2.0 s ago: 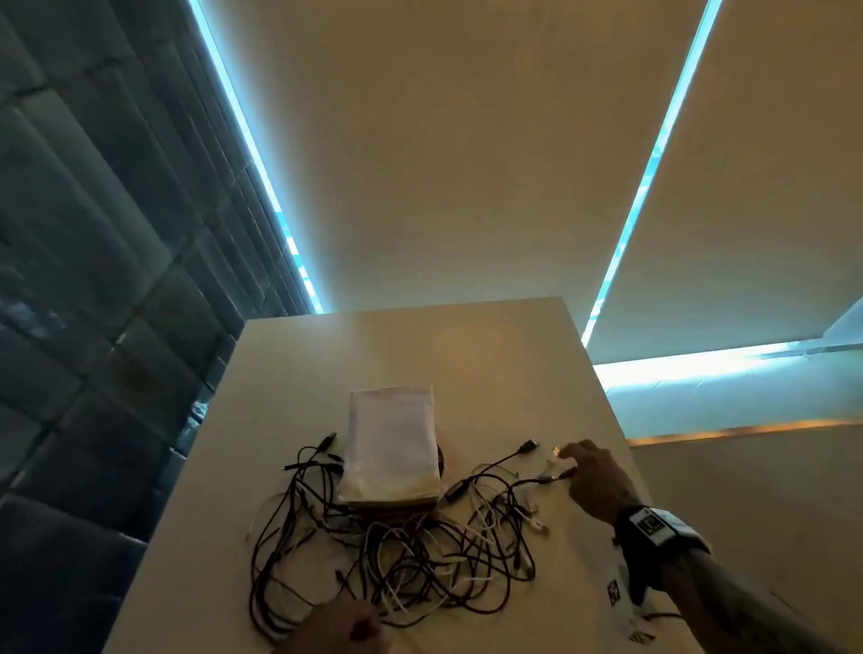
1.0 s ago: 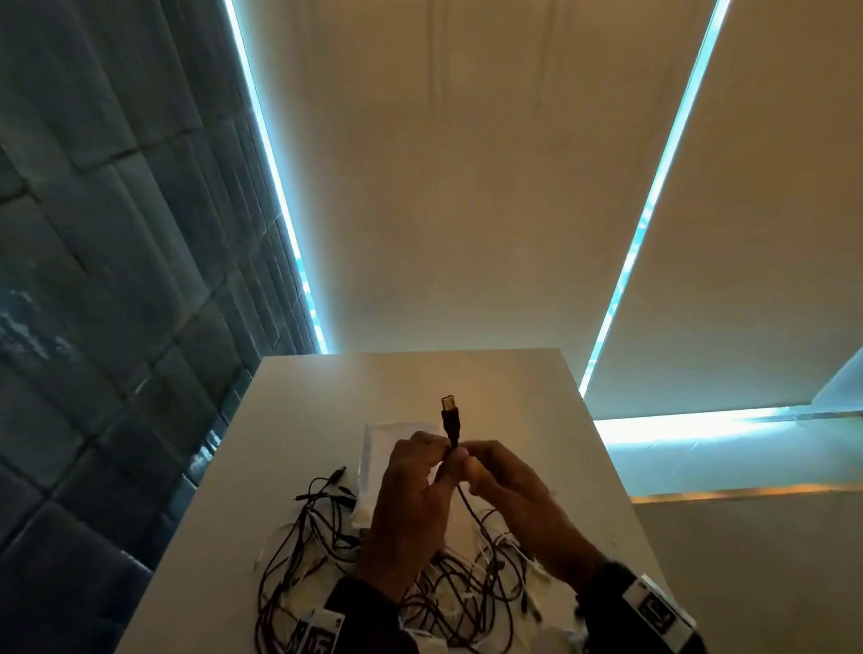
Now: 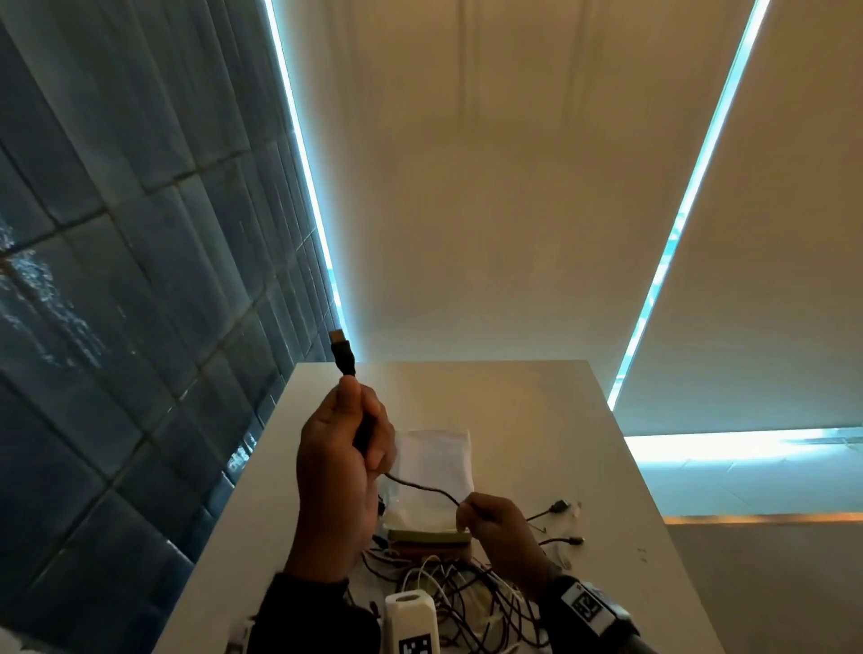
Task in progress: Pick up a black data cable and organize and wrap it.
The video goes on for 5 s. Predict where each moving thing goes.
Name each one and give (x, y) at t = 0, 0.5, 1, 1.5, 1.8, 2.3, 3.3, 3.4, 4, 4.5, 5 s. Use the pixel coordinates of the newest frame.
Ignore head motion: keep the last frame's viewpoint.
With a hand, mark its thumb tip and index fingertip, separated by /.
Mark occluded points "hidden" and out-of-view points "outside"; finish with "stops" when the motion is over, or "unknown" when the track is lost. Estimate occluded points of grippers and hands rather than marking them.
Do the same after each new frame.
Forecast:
black USB data cable: (415, 485) (380, 493) (394, 506) (371, 492) (380, 443) (374, 477) (379, 485) (381, 468) (366, 453) (386, 485) (381, 444)
left hand: (348, 381)/(382, 416) (351, 421)/(373, 452) (340, 397)/(363, 438) (294, 377)/(319, 426) (316, 405)/(338, 439) (327, 396)/(346, 427) (314, 385)/(329, 431) (322, 398)/(339, 440) (334, 392)/(351, 429) (336, 382)/(348, 433) (325, 397)/(338, 442)
right hand: (463, 512)/(462, 531) (419, 480)/(418, 508) (423, 519)/(430, 545) (422, 513)/(426, 533) (429, 444)/(421, 465) (392, 499)/(391, 524) (425, 487)/(421, 511) (430, 466)/(423, 486) (398, 477)/(401, 498) (411, 497)/(413, 520) (414, 471)/(410, 490)

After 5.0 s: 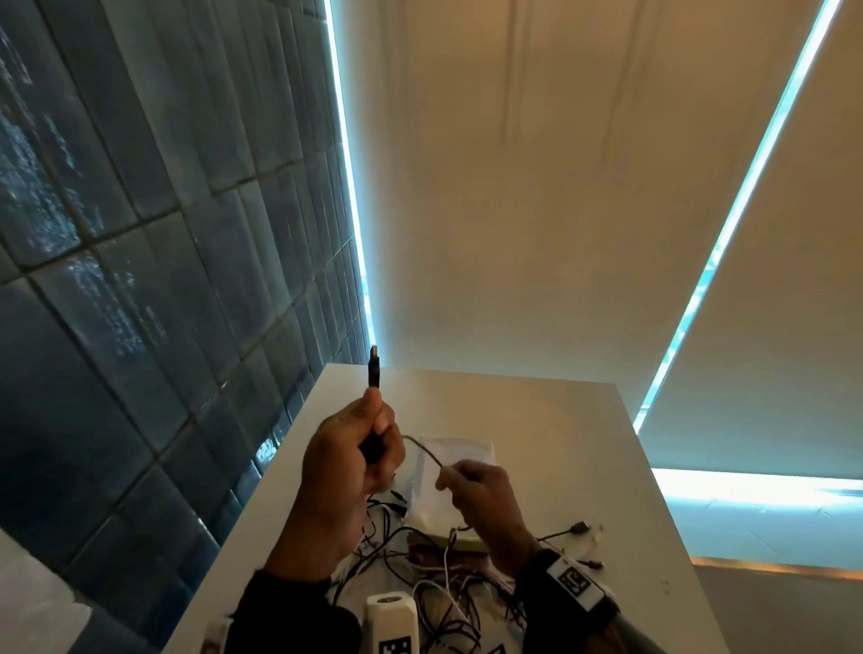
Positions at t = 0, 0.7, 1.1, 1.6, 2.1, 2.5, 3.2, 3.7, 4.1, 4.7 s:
black USB data cable: (415, 442) (427, 476) (419, 477) (413, 427) (400, 461) (395, 474) (392, 411) (376, 457) (373, 466) (406, 421)
left hand: (374, 391)/(384, 433) (397, 382)/(401, 426) (383, 378)/(390, 428) (387, 415)/(397, 451) (383, 387)/(391, 430) (361, 385)/(376, 427) (346, 414)/(363, 449) (336, 380)/(353, 417) (327, 380)/(338, 423) (362, 413)/(374, 445)
right hand: (443, 473)/(438, 491) (425, 486)/(433, 514) (443, 489)/(445, 515) (441, 434)/(436, 460) (426, 479)/(434, 511) (440, 497)/(441, 521) (445, 443)/(438, 462) (417, 501)/(421, 533) (434, 507)/(435, 530) (443, 439)/(438, 457)

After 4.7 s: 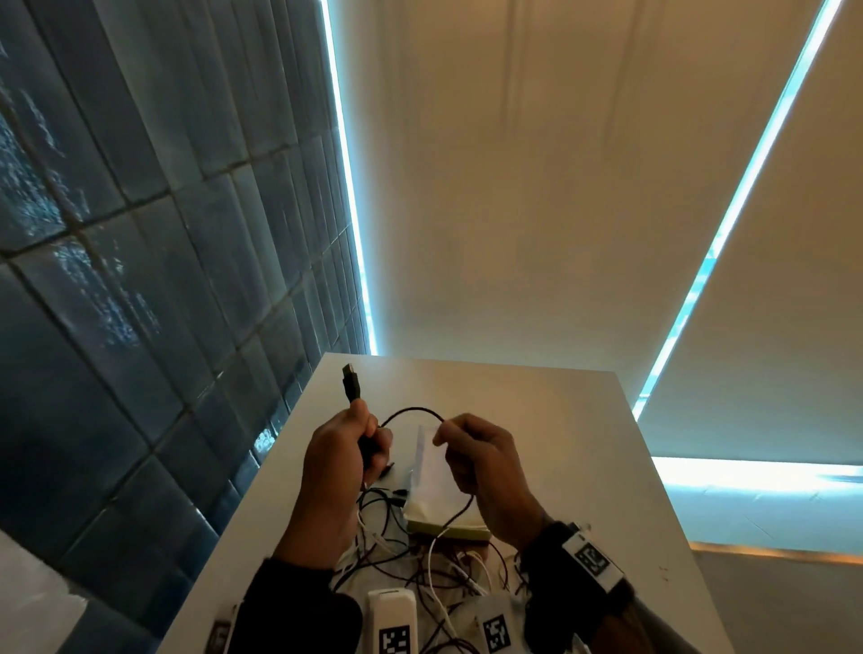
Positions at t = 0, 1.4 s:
black USB data cable: (405, 410) (402, 430)
left hand: (360, 402)/(372, 434) (360, 378)/(370, 416)
right hand: (442, 428)/(437, 446) (462, 448)/(456, 460)

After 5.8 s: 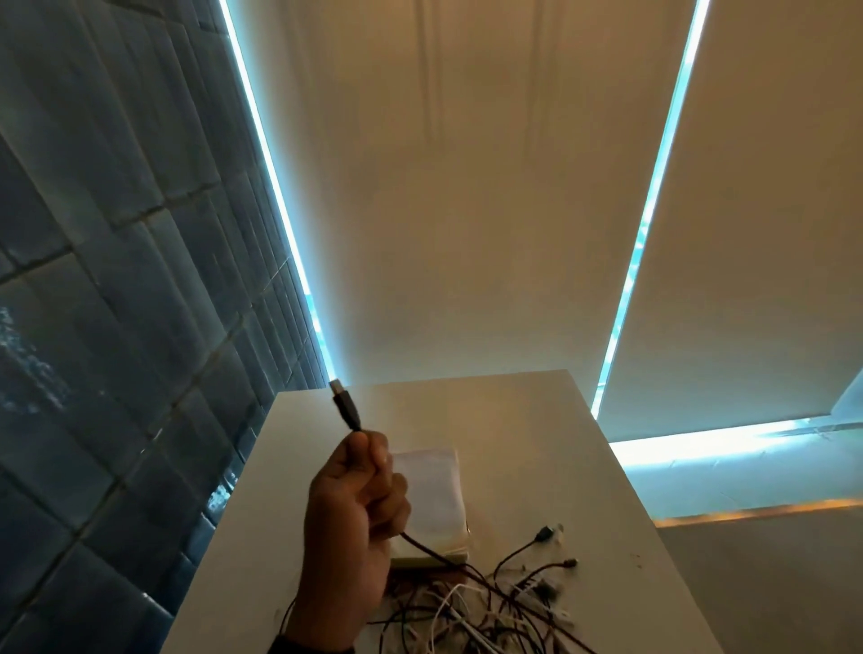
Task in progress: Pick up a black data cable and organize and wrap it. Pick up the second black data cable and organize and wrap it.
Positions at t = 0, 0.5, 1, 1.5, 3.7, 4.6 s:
black USB data cable: (407, 538) (372, 482) (340, 430) (329, 443) (286, 428) (300, 439)
black USB data cable: (515, 553) (515, 553) (515, 534) (506, 534) (349, 516) (365, 476)

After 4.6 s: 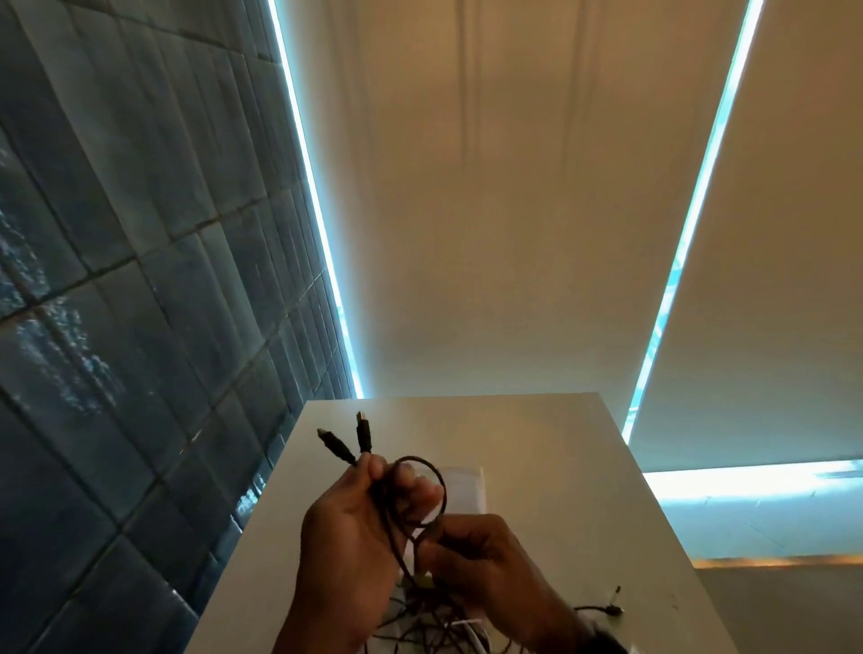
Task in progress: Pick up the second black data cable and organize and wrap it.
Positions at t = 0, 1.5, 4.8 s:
black USB data cable: (340, 449) (318, 443) (444, 423)
black USB data cable: (425, 492) (408, 526) (465, 416)
left hand: (372, 455)/(390, 473) (352, 452)/(366, 477) (480, 441)/(506, 462)
right hand: (421, 547)/(428, 571) (436, 549)/(448, 579) outside/(453, 652)

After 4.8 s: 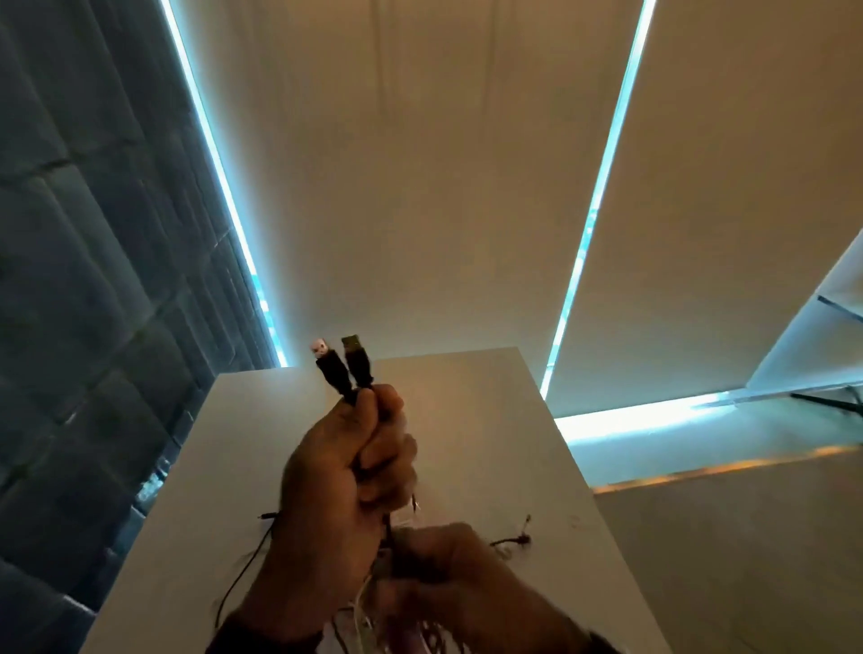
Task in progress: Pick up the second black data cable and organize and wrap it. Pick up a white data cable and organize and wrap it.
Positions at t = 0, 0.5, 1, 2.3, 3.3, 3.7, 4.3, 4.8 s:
black USB data cable: (337, 378) (231, 390) (303, 401) (281, 423) (251, 404) (168, 387) (194, 410) (188, 391)
black USB data cable: (360, 369) (251, 383) (322, 395) (300, 418) (267, 391) (189, 372) (213, 397) (207, 375)
white USB data cable: hidden hidden hidden (439, 512) (317, 450) (299, 496) (322, 439) (307, 492)
left hand: (374, 394)/(399, 411) (249, 400)/(267, 434) (318, 415)/(337, 452) (297, 436)/(320, 464) (276, 409)/(303, 448) (203, 389)/(230, 424) (225, 410)/(246, 441) (211, 392)/(232, 430)
right hand: (365, 605)/(352, 602) (699, 634)/(707, 643) (528, 579)/(521, 574) (459, 483)/(462, 484) (331, 460)/(330, 485) (339, 501)/(347, 533) (369, 451)/(365, 469) (338, 506)/(344, 529)

